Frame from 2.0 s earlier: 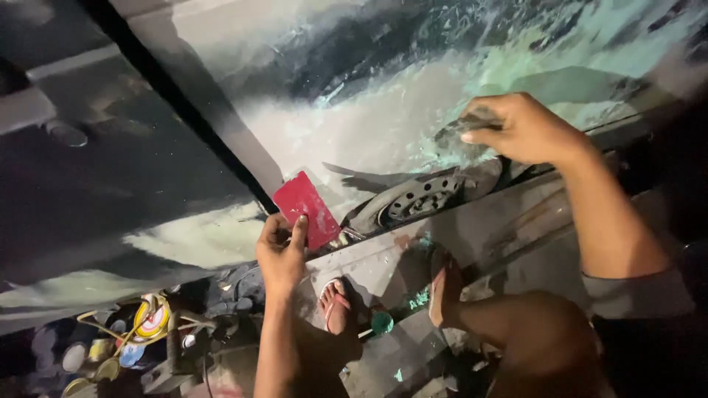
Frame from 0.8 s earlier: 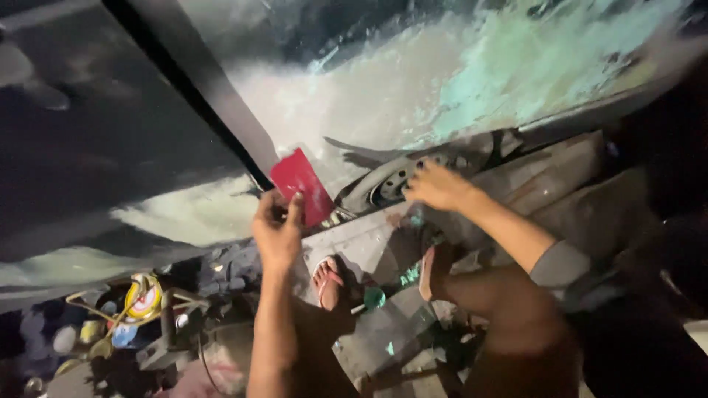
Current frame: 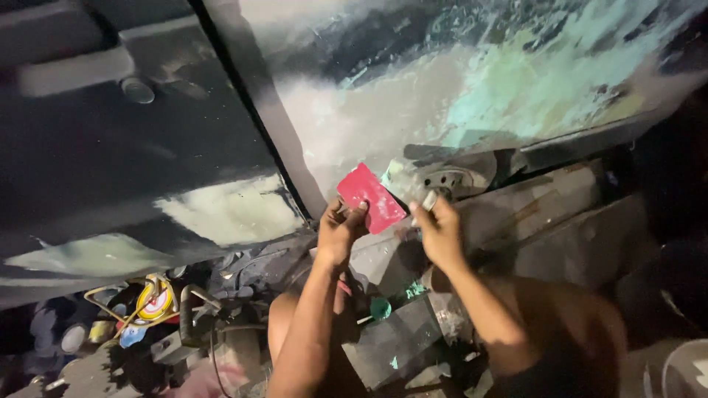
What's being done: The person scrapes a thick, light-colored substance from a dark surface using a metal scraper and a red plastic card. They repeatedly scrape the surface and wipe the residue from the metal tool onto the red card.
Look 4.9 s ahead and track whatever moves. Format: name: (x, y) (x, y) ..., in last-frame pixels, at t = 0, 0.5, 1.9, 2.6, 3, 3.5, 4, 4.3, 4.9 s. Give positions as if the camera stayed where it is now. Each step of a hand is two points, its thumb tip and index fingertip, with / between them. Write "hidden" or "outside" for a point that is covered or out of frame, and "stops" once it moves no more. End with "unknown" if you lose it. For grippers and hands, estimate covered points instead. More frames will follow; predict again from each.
red plastic card: (371, 199) (335, 204) (339, 197) (328, 200) (323, 201) (323, 199) (316, 203) (305, 202) (299, 205)
metal scraper: (408, 185) (389, 260) (389, 201) (440, 162) (427, 164) (430, 178) (391, 187) (378, 182) (350, 172)
left hand: (363, 206)/(359, 207) (331, 213)/(320, 218) (334, 202)/(328, 210) (328, 210)/(323, 210) (322, 210)/(318, 209) (323, 207)/(320, 206) (316, 213)/(312, 213) (302, 211)/(297, 211) (297, 216)/(293, 216)
right hand: (413, 206)/(414, 202) (395, 272)/(390, 263) (404, 205)/(394, 198) (451, 166)/(452, 158) (441, 169)/(437, 162) (440, 182)/(445, 177) (397, 195)/(393, 191) (393, 188)/(392, 182) (365, 181)/(357, 168)

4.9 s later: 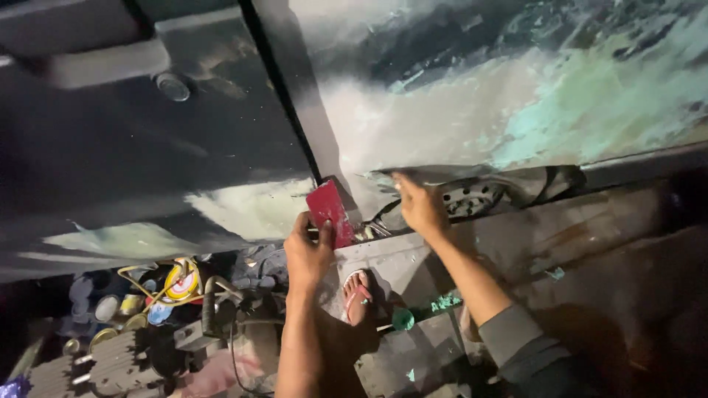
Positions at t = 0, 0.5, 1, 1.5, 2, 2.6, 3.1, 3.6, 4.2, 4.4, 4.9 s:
red plastic card: (330, 213) (338, 210) (333, 206) (331, 210) (338, 210) (355, 210) (374, 203) (355, 206) (345, 209) (350, 209) (357, 208)
metal scraper: (386, 180) (405, 166) (433, 156) (424, 184) (458, 88) (595, 76) (661, 54) outside (630, 24) (622, 36) (604, 60)
left hand: (327, 225)/(322, 225) (337, 221)/(332, 222) (331, 218)/(327, 222) (328, 220)/(325, 221) (335, 220)/(329, 228) (351, 219)/(343, 227) (370, 215)/(364, 210) (352, 219)/(352, 210) (343, 217)/(339, 214) (348, 218)/(343, 221) (355, 218)/(354, 214)
right hand: (402, 192)/(394, 177) (419, 176)/(418, 167) (447, 169)/(448, 158) (436, 185)/(438, 180) (465, 84)/(474, 83) (605, 74)/(627, 65) (675, 52)/(707, 42) outside (659, 7)/(625, 8) (657, 32)/(612, 26) (644, 57)/(606, 51)

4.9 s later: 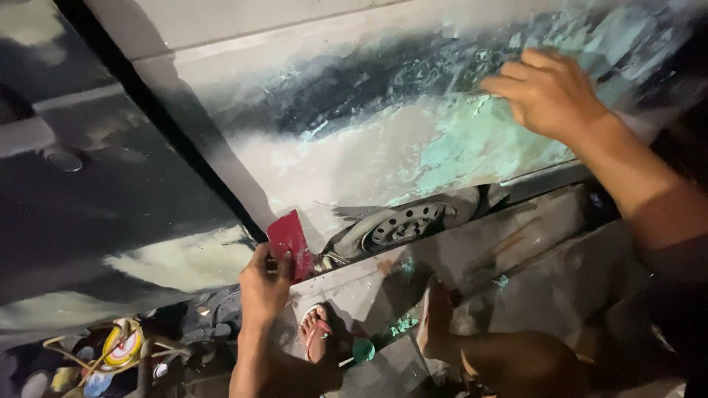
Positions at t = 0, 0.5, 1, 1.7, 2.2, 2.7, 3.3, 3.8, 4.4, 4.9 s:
red plastic card: (290, 244) (297, 243) (300, 241) (304, 241) (308, 241) (303, 241) (307, 242) (301, 243) (281, 248) (287, 245)
metal scraper: (489, 93) (480, 93) (459, 129) (443, 144) (439, 153) (429, 175) (451, 216) (474, 174) (485, 166) (482, 164)
left hand: (288, 254)/(288, 250) (295, 258)/(293, 254) (298, 253)/(298, 250) (299, 254)/(296, 255) (306, 251)/(302, 253) (303, 252)/(297, 256) (305, 250)/(299, 252) (301, 253)/(294, 257) (278, 259)/(277, 256) (286, 258)/(286, 252)
right hand: (519, 89)/(489, 86) (512, 87)/(481, 85) (491, 124)/(460, 124) (461, 135)/(447, 141) (452, 142)/(439, 148) (442, 173)/(429, 174) (462, 226)/(463, 219) (483, 176)/(493, 167) (492, 164)/(500, 163) (486, 164)/(494, 160)

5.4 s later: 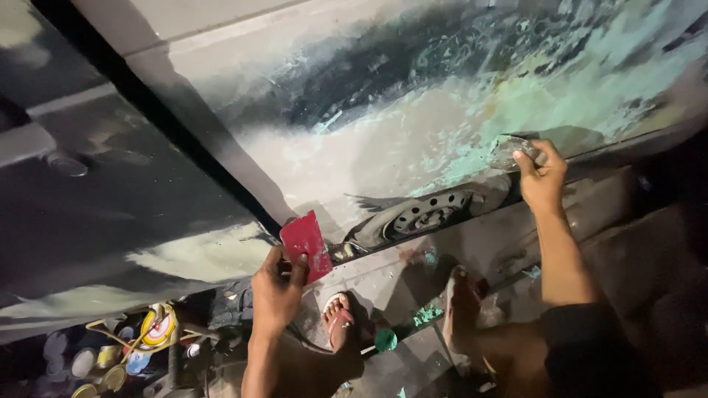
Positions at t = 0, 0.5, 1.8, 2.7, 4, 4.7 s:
red plastic card: (305, 245) (320, 243) (322, 243) (310, 247) (306, 251) (314, 246)
metal scraper: (515, 153) (507, 155) (476, 165) (496, 153) (528, 151) (499, 161)
left hand: (305, 259)/(302, 254) (321, 254)/(315, 256) (325, 257)/(317, 263) (310, 259)/(306, 263) (304, 264)/(301, 264) (311, 260)/(306, 264)
right hand: (518, 151)/(526, 146) (508, 153)/(515, 149) (480, 163)/(481, 161) (505, 167)/(497, 160) (528, 151)/(537, 153) (499, 162)/(509, 159)

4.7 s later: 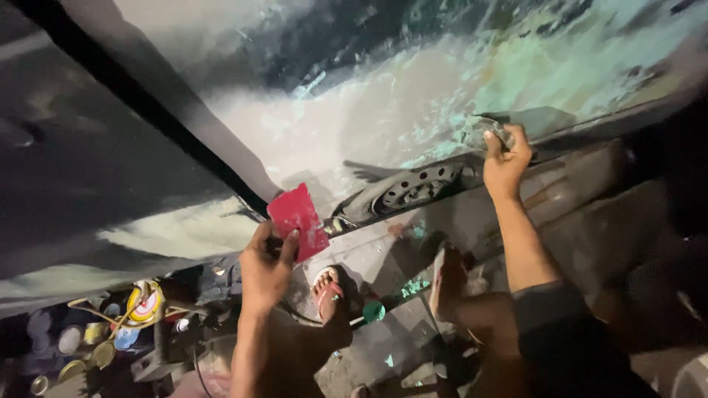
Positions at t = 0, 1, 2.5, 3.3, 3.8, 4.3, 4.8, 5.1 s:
red plastic card: (298, 221) (329, 206) (342, 219) (361, 229) (337, 225) (351, 226) (386, 224) (388, 223)
metal scraper: (490, 132) (369, 193) (369, 224) (397, 223) (428, 197) (382, 218) (415, 221) (425, 221)
left hand: (295, 236)/(289, 240) (324, 219)/(321, 223) (345, 240)/(338, 243) (343, 234)/(350, 230) (323, 229)/(328, 230) (337, 230)/(340, 232) (370, 226)/(375, 229) (368, 228)/(381, 226)
right hand: (491, 133)/(500, 130) (383, 212)/(385, 194) (397, 242)/(370, 240) (403, 228)/(397, 218) (446, 194)/(444, 201) (407, 234)/(386, 230) (427, 224)/(422, 215) (432, 217)/(430, 223)

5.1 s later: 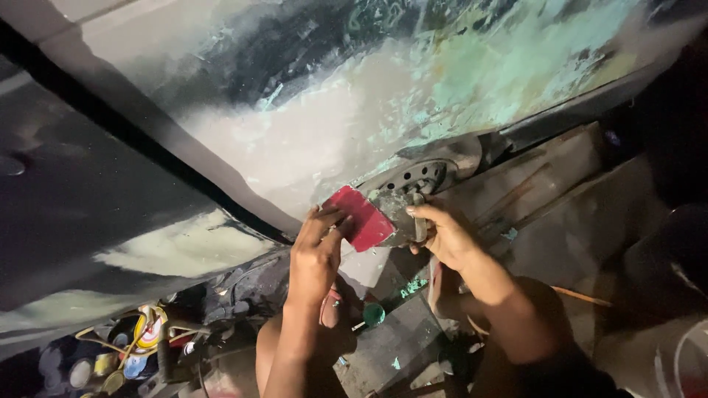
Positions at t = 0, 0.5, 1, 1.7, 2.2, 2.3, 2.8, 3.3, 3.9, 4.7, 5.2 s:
red plastic card: (360, 218) (321, 209) (329, 217) (312, 209) (306, 209) (301, 207) (338, 212) (339, 216) (296, 212) (297, 219) (284, 224)
metal scraper: (402, 216) (387, 187) (360, 211) (387, 183) (361, 194) (385, 192) (422, 174) (404, 185) (480, 141) (464, 126) (466, 125)
left hand: (341, 224)/(354, 221) (313, 223)/(312, 226) (327, 226)/(319, 229) (314, 227)/(310, 233) (302, 221)/(299, 224) (296, 222)/(294, 218) (320, 219)/(329, 221) (323, 221)/(329, 231) (287, 226)/(288, 223) (290, 235)/(289, 227) (277, 238)/(274, 234)
right hand: (407, 210)/(407, 217) (406, 209)/(398, 206) (393, 217)/(363, 221) (395, 192)/(394, 187) (388, 201)/(364, 199) (407, 194)/(389, 189) (447, 177)/(453, 175) (425, 195)/(434, 178) (501, 139)/(498, 142) (466, 130)/(482, 125) (464, 123)/(482, 122)

